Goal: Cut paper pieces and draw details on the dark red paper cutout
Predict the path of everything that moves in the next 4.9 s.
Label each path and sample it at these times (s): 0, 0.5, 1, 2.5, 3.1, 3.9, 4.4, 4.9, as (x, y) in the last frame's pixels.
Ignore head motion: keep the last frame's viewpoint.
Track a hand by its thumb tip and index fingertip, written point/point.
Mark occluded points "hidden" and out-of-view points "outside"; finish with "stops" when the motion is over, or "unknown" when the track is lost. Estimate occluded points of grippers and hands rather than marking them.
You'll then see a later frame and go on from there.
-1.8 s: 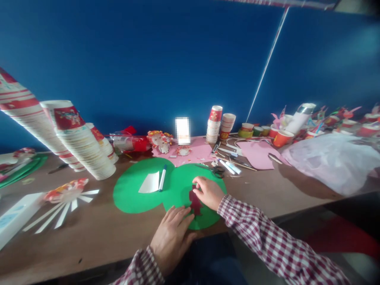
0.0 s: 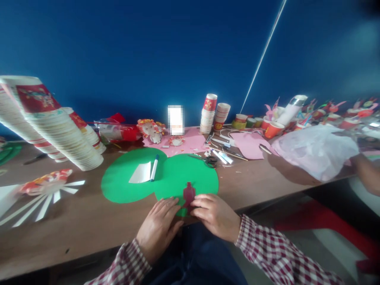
left hand: (179, 220)/(182, 207) (168, 213)/(177, 204) (170, 216)/(182, 210) stops
right hand: (197, 216)/(190, 216) (197, 215)/(190, 215) (200, 213)/(193, 212) (196, 209)/(193, 211) (196, 209)/(193, 211) (195, 208)/(192, 208) (198, 206)/(189, 207) (196, 207)/(187, 206)

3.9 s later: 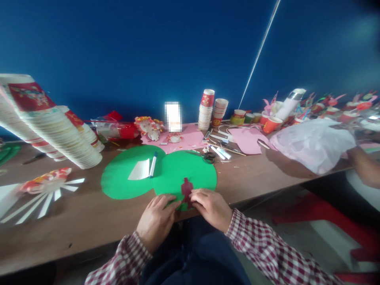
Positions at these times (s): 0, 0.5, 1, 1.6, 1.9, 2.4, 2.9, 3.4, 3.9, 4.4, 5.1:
left hand: (172, 210)/(182, 202) (172, 210)/(181, 201) (172, 210)/(181, 202) (172, 210)/(182, 202) (172, 210)/(182, 201) (171, 210)/(182, 202) (174, 209)/(182, 200) (188, 194)/(192, 190) (187, 192)/(191, 188) (187, 190)/(191, 186) (186, 189)/(191, 184)
right hand: (193, 203)/(190, 203) (196, 201)/(187, 202) (194, 201)/(186, 201) (194, 201)/(186, 200) (194, 201)/(186, 201) (195, 201)/(186, 201) (195, 202)/(186, 202) (192, 200)/(185, 202) (190, 202)/(182, 200) (190, 199)/(182, 197) (191, 198)/(185, 200)

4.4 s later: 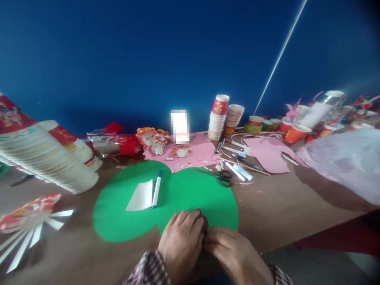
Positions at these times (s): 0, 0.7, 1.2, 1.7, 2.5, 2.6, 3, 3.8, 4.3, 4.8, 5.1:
white marker with purple tip: (235, 171) (235, 171) (235, 171) (235, 171) (235, 171) (231, 166) (231, 163) (229, 179) (220, 191) (225, 196) (225, 201)
right hand: (210, 255)/(196, 246) (210, 253)/(200, 250) (218, 253)/(213, 256) (201, 229)/(203, 233) (234, 170)/(233, 169) (232, 169)/(232, 168) (234, 164)/(236, 165) (234, 183)/(227, 178) (217, 197)/(213, 187) (217, 194)/(219, 196) (213, 204)/(213, 205)

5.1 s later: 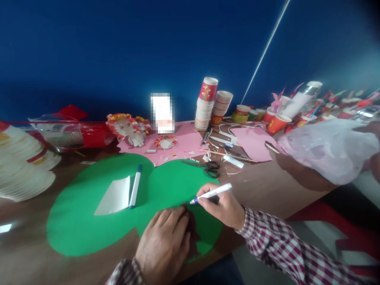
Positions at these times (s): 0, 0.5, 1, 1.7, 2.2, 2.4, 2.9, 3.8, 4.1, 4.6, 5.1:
white marker with purple tip: (211, 193) (208, 194) (209, 194) (209, 194) (211, 195) (212, 194) (214, 200) stops
right hand: (199, 199)/(199, 200) (198, 198)/(198, 200) (198, 199)/(198, 200) (197, 199)/(197, 201) (198, 201)/(198, 203) (198, 199)/(199, 203) (201, 204)/(200, 203) (201, 206)/(199, 204) stops

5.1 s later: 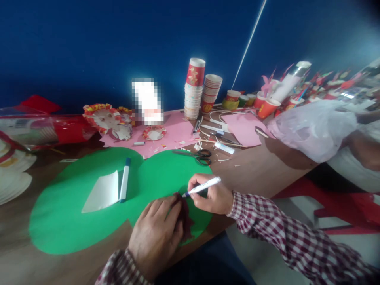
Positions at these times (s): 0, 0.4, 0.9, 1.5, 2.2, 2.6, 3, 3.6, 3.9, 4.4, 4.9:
white marker with purple tip: (202, 187) (203, 186) (203, 186) (212, 171) (195, 145) (206, 138) stops
right hand: (193, 194)/(191, 193) (193, 194)/(191, 193) (194, 195)/(193, 194) (201, 175)/(197, 172) (194, 147)/(185, 144) (208, 134)/(201, 132) (208, 134)/(201, 132) (184, 129)/(182, 127) (219, 129)/(220, 132) (226, 139)/(226, 134) (230, 141)/(219, 140)

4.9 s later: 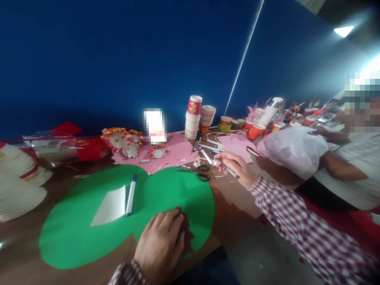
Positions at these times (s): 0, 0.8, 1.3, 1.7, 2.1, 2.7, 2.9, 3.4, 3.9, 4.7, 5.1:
silver pen with black grip: (227, 168) (206, 197) stops
right hand: (223, 159)/(215, 158) (193, 205)/(193, 205) (192, 205)/(192, 207) (192, 205)/(192, 207) (192, 205)/(192, 207) (193, 205)/(193, 207) stops

